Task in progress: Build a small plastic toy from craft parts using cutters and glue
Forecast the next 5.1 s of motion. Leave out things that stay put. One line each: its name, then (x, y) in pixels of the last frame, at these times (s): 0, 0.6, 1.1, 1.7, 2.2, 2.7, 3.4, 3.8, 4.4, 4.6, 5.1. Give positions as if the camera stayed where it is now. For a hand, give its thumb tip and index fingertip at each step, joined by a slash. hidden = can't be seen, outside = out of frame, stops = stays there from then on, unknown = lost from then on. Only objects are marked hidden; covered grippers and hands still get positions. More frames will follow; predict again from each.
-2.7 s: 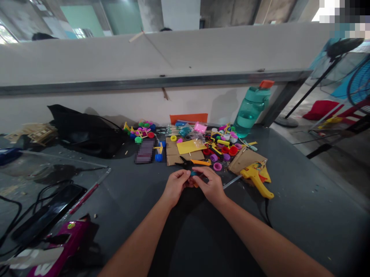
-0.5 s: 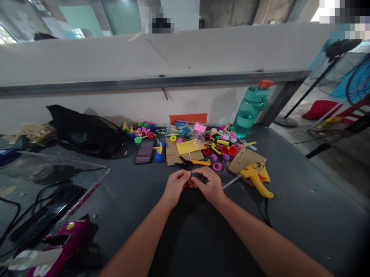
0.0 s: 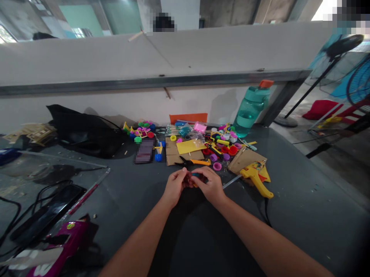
left hand: (187, 169)/(192, 175) (191, 172)/(193, 178) (191, 173)/(192, 178) (192, 174)/(194, 176) (193, 174)/(194, 176) (193, 175)/(195, 176) (192, 174)/(193, 175) (192, 173)/(192, 175) stops
right hand: (194, 177)/(192, 173) (195, 176)/(192, 173) (195, 177)/(192, 171) (195, 177)/(191, 171) (194, 178)/(190, 171) (194, 179)/(189, 172) (198, 177)/(189, 166) (199, 181)/(190, 165) (195, 177)/(192, 171) stops

